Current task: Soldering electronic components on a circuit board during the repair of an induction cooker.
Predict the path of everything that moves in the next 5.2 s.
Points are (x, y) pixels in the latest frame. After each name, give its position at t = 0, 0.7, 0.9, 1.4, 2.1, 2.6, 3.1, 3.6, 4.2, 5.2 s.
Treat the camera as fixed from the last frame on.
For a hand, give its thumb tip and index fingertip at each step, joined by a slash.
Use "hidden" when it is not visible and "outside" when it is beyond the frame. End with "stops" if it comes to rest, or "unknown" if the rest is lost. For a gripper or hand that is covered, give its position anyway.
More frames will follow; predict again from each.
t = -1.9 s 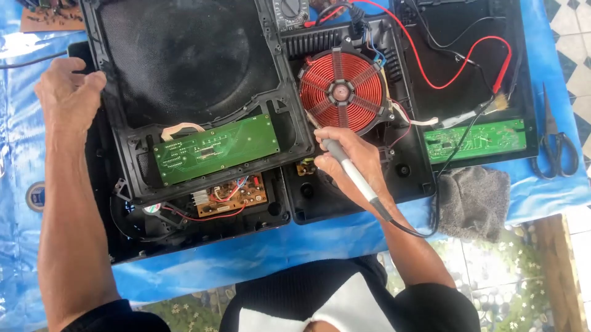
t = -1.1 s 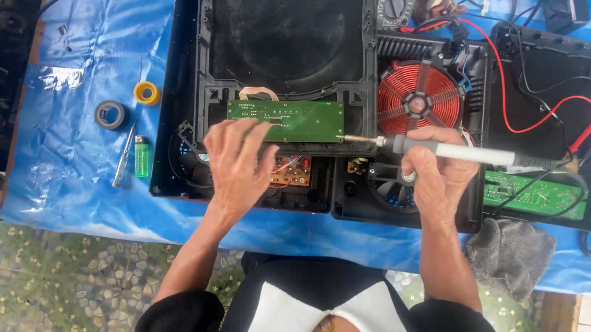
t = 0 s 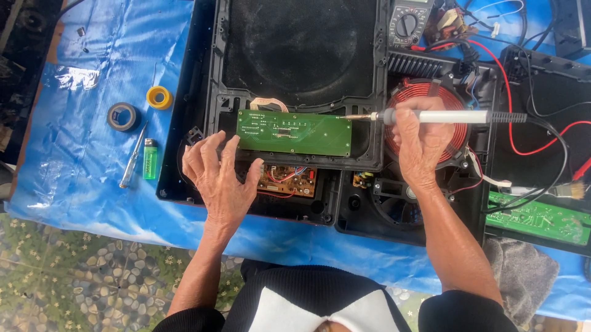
white and grey soldering iron: (432, 116) (430, 118) (428, 123) (423, 131) (422, 132) (422, 134) (416, 132) (422, 131) (419, 132) (427, 129)
left hand: (260, 157)/(237, 140) (262, 158)/(234, 140) (264, 158)/(235, 140) (264, 160)/(235, 139) (254, 156)/(231, 138) (237, 157)/(211, 139) (232, 159)/(212, 141) (237, 160)/(223, 145) (297, 167)/(287, 181) (240, 88)/(235, 84)
right hand: (401, 102)/(396, 106) (398, 105)/(395, 107) (393, 111)/(395, 112) (384, 117)/(386, 116) (387, 117)/(388, 116) (384, 119)/(384, 116) (370, 124)/(385, 118) (381, 118)/(392, 117) (367, 128)/(383, 115) (376, 119)/(391, 113)

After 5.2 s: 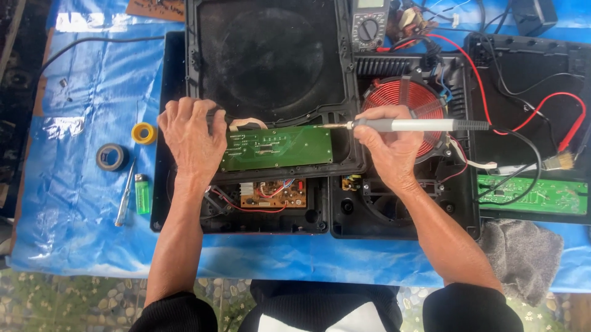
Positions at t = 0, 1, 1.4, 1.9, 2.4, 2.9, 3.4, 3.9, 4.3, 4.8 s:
white and grey soldering iron: (403, 124) (397, 125) (398, 123) (401, 119) (412, 116) (417, 116) (403, 138) (415, 131) (410, 128) (392, 139)
right hand: (353, 123)/(366, 114) (348, 122)/(363, 113) (353, 121)/(366, 115) (356, 117)/(370, 111) (368, 111)/(381, 110) (372, 111)/(383, 111) (352, 131)/(364, 128) (367, 123)/(377, 123) (363, 123)/(373, 122) (343, 137)/(356, 131)

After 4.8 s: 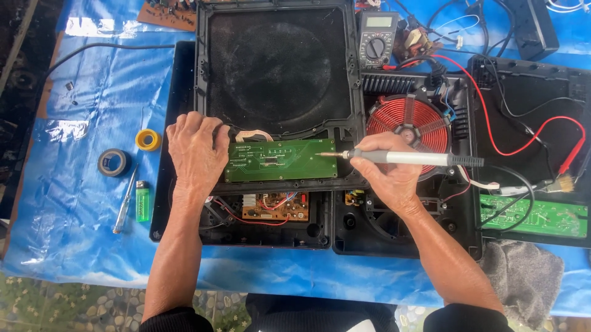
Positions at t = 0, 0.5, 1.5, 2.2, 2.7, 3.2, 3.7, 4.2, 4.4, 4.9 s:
white and grey soldering iron: (398, 158) (394, 155) (421, 151) (420, 150) (413, 158) (366, 179) (359, 181) (359, 170) (355, 161) (361, 158)
left hand: (225, 127)/(220, 126) (225, 127)/(220, 126) (225, 126)/(220, 127) (225, 126)/(222, 127) (232, 139)/(229, 133) (282, 210)/(277, 192) (285, 205)/(277, 185) (288, 206)/(280, 181) stops
right hand: (349, 153)/(362, 147) (348, 155)/(358, 147) (373, 147)/(381, 150) (373, 151)/(379, 154) (364, 157)/(371, 159) (320, 184)/(329, 174) (315, 190)/(322, 176) (318, 181)/(322, 166) (314, 175)/(318, 160) (315, 168)/(323, 153)

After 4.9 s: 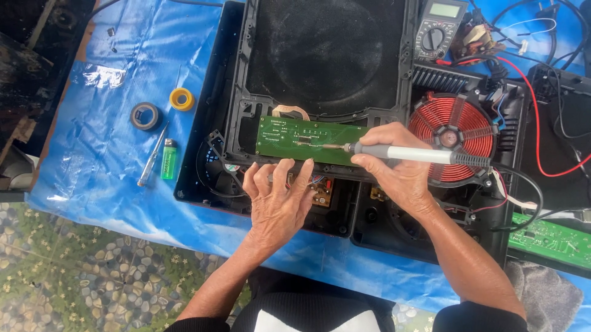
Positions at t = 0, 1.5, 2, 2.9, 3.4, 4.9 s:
white and grey soldering iron: (401, 153) (421, 145) (435, 136) (424, 152) (432, 130) (452, 123)
right hand: (350, 155)/(361, 141) (379, 140)/(382, 133) (398, 125)/(401, 117) (387, 131)/(392, 125) (394, 130)/(403, 113) (431, 116)/(426, 113)

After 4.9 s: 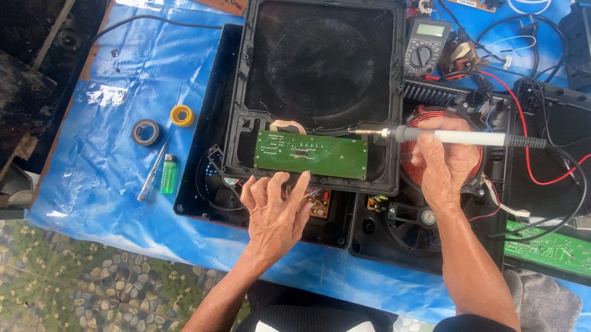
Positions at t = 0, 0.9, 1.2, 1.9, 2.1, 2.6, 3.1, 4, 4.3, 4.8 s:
white and grey soldering iron: (444, 136) (407, 149) (403, 151) (400, 154) (394, 157) (398, 154) (396, 155) (394, 154) (391, 158) (390, 160)
right hand: (424, 130)/(420, 126) (381, 147)/(384, 138) (370, 151)/(378, 141) (366, 152)/(372, 144) (359, 156)/(365, 146) (367, 152)/(371, 144) (365, 153)/(370, 143) (360, 150)/(366, 143) (357, 153)/(364, 145) (355, 153)/(364, 148)

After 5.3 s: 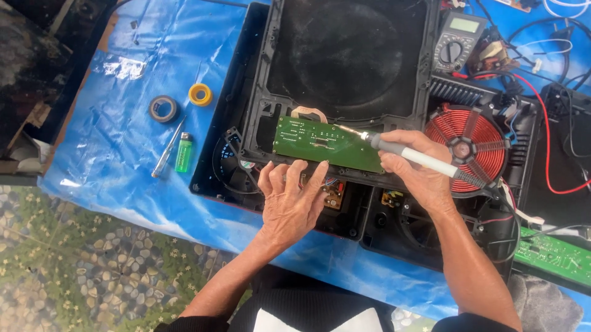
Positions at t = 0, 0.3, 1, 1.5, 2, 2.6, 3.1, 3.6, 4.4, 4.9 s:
white and grey soldering iron: (410, 155) (424, 150) (418, 150) (412, 151) (452, 146) (476, 148) (458, 144) (456, 144) (455, 143) (460, 143)
right hand: (379, 154)/(383, 136) (391, 145)/(396, 132) (383, 146)/(387, 133) (377, 148)/(381, 134) (419, 134)/(419, 128) (445, 131)/(442, 131) (427, 130)/(424, 126) stops

